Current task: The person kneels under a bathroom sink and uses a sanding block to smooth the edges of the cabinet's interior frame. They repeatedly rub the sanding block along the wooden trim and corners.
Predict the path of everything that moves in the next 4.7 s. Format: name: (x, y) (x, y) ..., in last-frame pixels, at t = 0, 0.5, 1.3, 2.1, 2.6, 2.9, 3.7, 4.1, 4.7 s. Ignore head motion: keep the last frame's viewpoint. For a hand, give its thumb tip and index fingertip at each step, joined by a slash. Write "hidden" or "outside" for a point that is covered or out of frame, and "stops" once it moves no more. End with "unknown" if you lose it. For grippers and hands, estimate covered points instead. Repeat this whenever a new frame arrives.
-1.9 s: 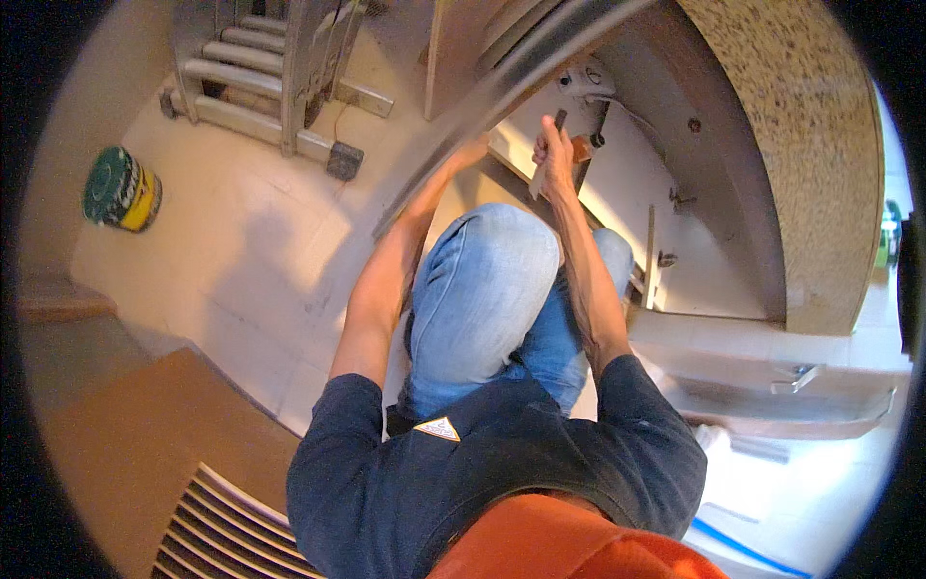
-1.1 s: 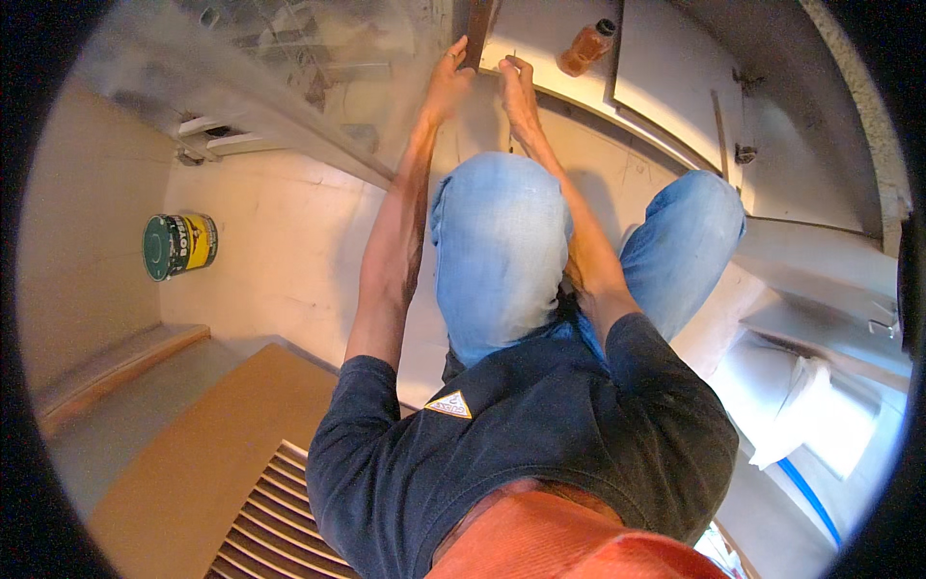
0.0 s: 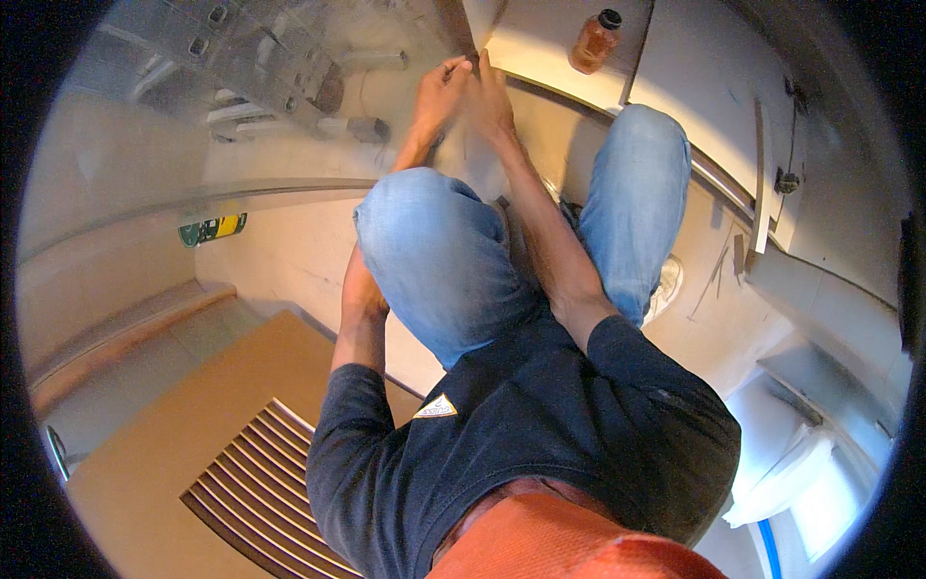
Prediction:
flat metal blade with a black end: (477, 67) (470, 58) (464, 45) (486, 71) (455, 73) (425, 44) (419, 32) hidden hidden
left hand: (467, 63)/(469, 62) (466, 59)/(473, 61) (467, 59)/(470, 60) (462, 57)/(459, 48) (464, 59)/(459, 46) (460, 45)/(452, 28) (475, 37)/(473, 31) stops
right hand: (464, 77)/(488, 51) (464, 79)/(485, 52) (465, 73)/(482, 45) (491, 77)/(509, 60) (493, 78)/(486, 74) (483, 55)/(498, 27) (477, 47)/(485, 17) stops

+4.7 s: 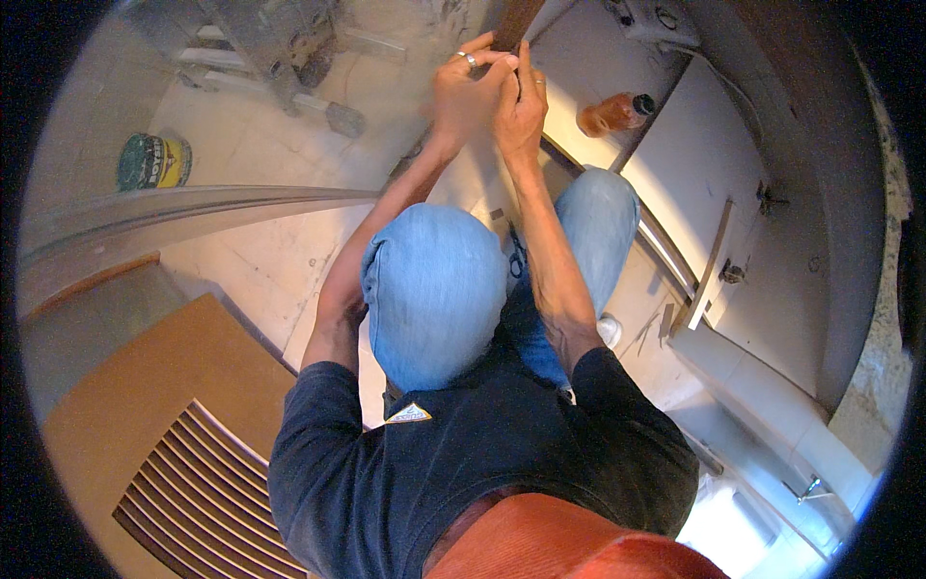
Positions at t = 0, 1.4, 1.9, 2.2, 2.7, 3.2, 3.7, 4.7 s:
flat metal blade with a black end: hidden (695, 198) (668, 194) stops
long white wooden sanding block: (712, 265) (712, 265) (716, 254) (715, 219) (538, 119) (542, 113) (562, 105) (570, 97)
left hand: (509, 63)/(508, 57) (496, 36)/(488, 26) (488, 44)/(492, 27) (484, 55)/(484, 35) (464, 84)/(469, 66) (468, 86)/(475, 70) (472, 88)/(477, 72) (491, 99)/(491, 80)
right hand: (504, 73)/(523, 47) (665, 164)/(690, 153) (712, 248)/(725, 254) (696, 225)/(714, 215) (566, 127)/(558, 84) (574, 114)/(567, 71) (580, 112)/(574, 69) (592, 106)/(593, 58)

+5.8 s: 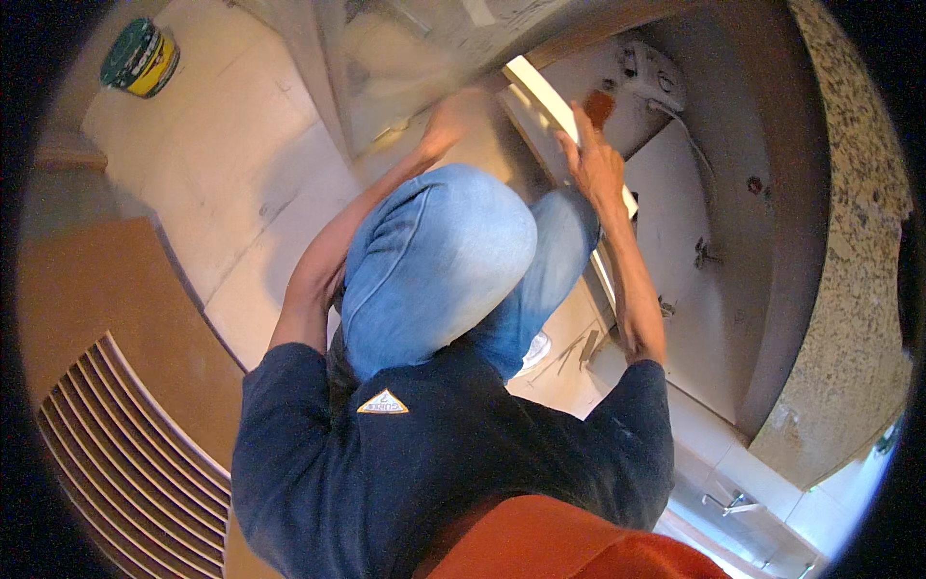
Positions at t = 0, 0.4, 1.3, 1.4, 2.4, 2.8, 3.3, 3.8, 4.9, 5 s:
long white wooden sanding block: (573, 127) (551, 138) (545, 146) (544, 146) (542, 155) (542, 144) (538, 140) (534, 141) (525, 146) (550, 136)
small bottle of orange liquid with a black cap: (598, 106) (598, 106) (684, 192) (680, 198) stops
left hand: (468, 108)/(474, 99) (516, 118)/(526, 111) (510, 107)/(522, 102) (510, 107)/(522, 103) (509, 173)/(514, 180) (503, 175)/(514, 174) (507, 172)/(512, 170) (501, 172)/(512, 167) (492, 166)/(502, 165) (493, 166)/(503, 165)
right hand: (552, 139)/(567, 112) (552, 149)/(562, 117) (676, 180)/(684, 182) (670, 186)/(681, 189) (538, 171)/(541, 135) (538, 151)/(551, 121) (528, 148)/(545, 123) (518, 153)/(538, 135) (518, 148)/(543, 140) (525, 148)/(549, 141)

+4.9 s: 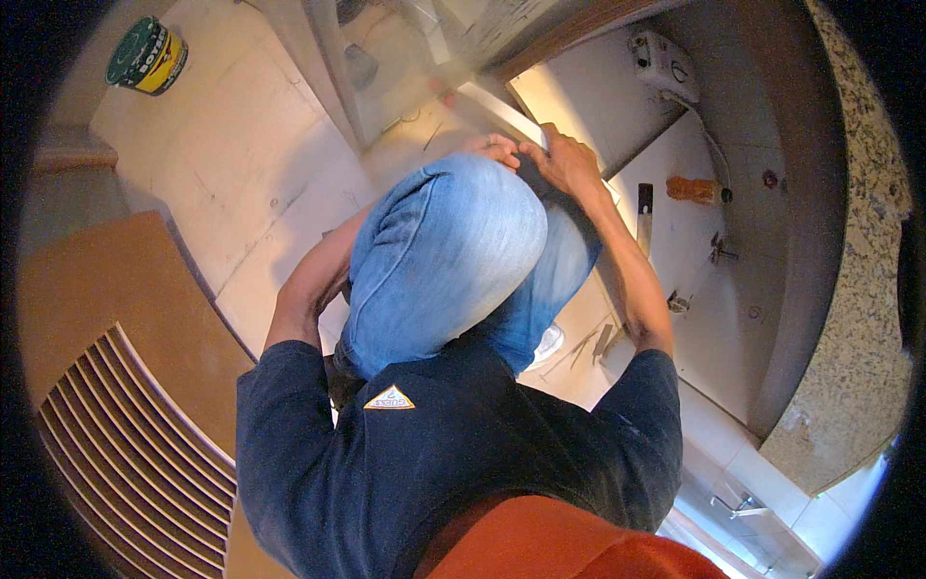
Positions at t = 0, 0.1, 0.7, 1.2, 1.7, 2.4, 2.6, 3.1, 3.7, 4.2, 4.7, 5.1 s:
long white wooden sanding block: (538, 136) (563, 126) (567, 126) (591, 115) (612, 98) (637, 203) (632, 214) (598, 287) (594, 346) (589, 257) (590, 286) (591, 279)
left hand: (505, 156)/(515, 155) (506, 156)/(516, 156) (506, 151)/(514, 150) (505, 149)/(511, 150) (506, 150)/(512, 151) (526, 72)/(528, 58) (555, 36)/outside (565, 36)/outside (568, 35)/outside (560, 36)/outside (569, 19)/outside outside
right hand: (531, 138)/(557, 131) (538, 138)/(563, 132) (557, 139)/(579, 136) (577, 132)/(599, 134) (602, 118)/(624, 116) (618, 209)/(637, 210) (614, 221)/(631, 223) (589, 303)/(604, 296) (576, 354)/(593, 350) (568, 270)/(588, 260) (572, 301)/(588, 288) (579, 295)/(590, 287)

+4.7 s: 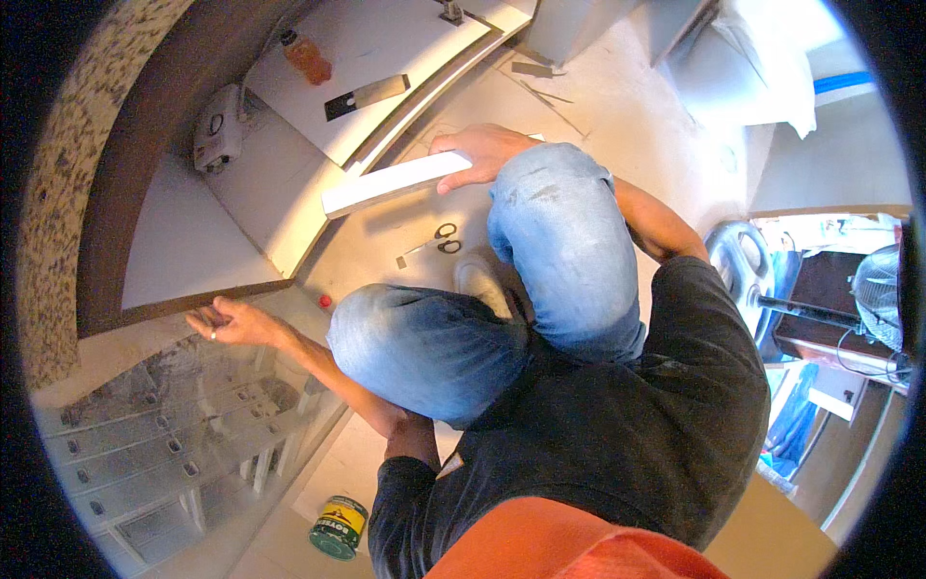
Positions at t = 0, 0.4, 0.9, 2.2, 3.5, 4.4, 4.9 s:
flat metal blade with a black end: (366, 97) (366, 97) (366, 97) (366, 97) (366, 97) (366, 88) (342, 47)
long white wooden sanding block: (427, 169) (432, 148) (430, 136) (400, 111) (336, 133) stops
left hand: (215, 297)/(190, 310) (202, 310)/(183, 321) (181, 332)/(172, 340) (194, 329)/(184, 339) (203, 307)/(179, 314) (203, 310)/(178, 320) (206, 314)/(184, 324)
right hand: (441, 196)/(431, 167) (441, 178)/(436, 156) (424, 171)/(422, 156) (404, 141)/(407, 126) (365, 109)/(361, 90) (376, 99)/(361, 76) (347, 70)/(347, 46)

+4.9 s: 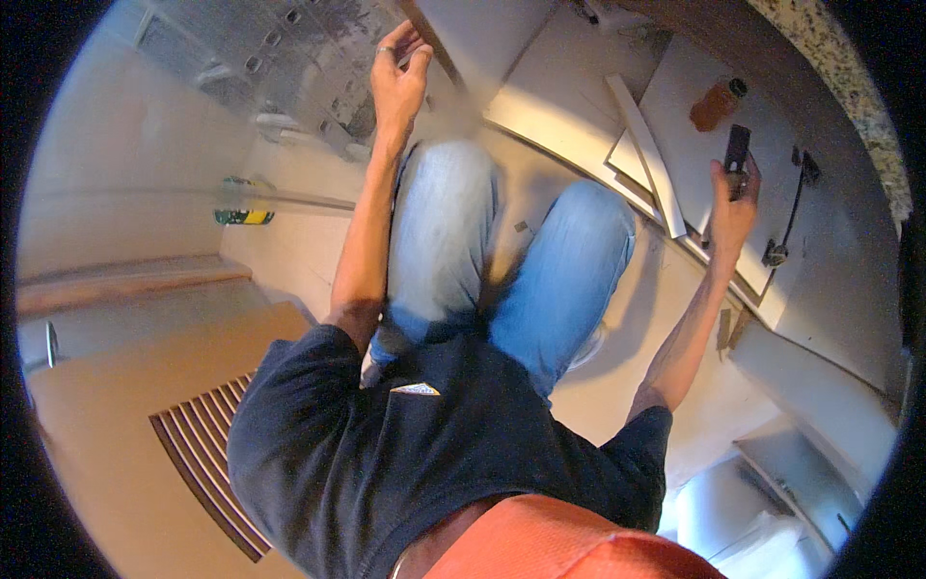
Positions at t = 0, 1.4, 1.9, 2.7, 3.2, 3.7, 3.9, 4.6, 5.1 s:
flat metal blade with a black end: (736, 159) (550, 130) (552, 130) (480, 94) (475, 89) (477, 96) (476, 92) hidden hidden
left hand: (427, 50)/(409, 25) (448, 66)/(441, 34) (442, 68)/(439, 38) (475, 100)/(461, 64) (473, 97)/(463, 68) (473, 97)/(463, 69) (474, 96)/(461, 72) (469, 89)/(459, 68) (465, 90)/(457, 69)
right hand: (713, 166)/(737, 157) (566, 72)/(552, 65) (567, 73)/(548, 89) (471, 111)/(490, 85) (466, 110)/(484, 83) (470, 109)/(483, 84) (468, 108)/(484, 83) (463, 108)/(481, 84) (461, 102)/(485, 79)

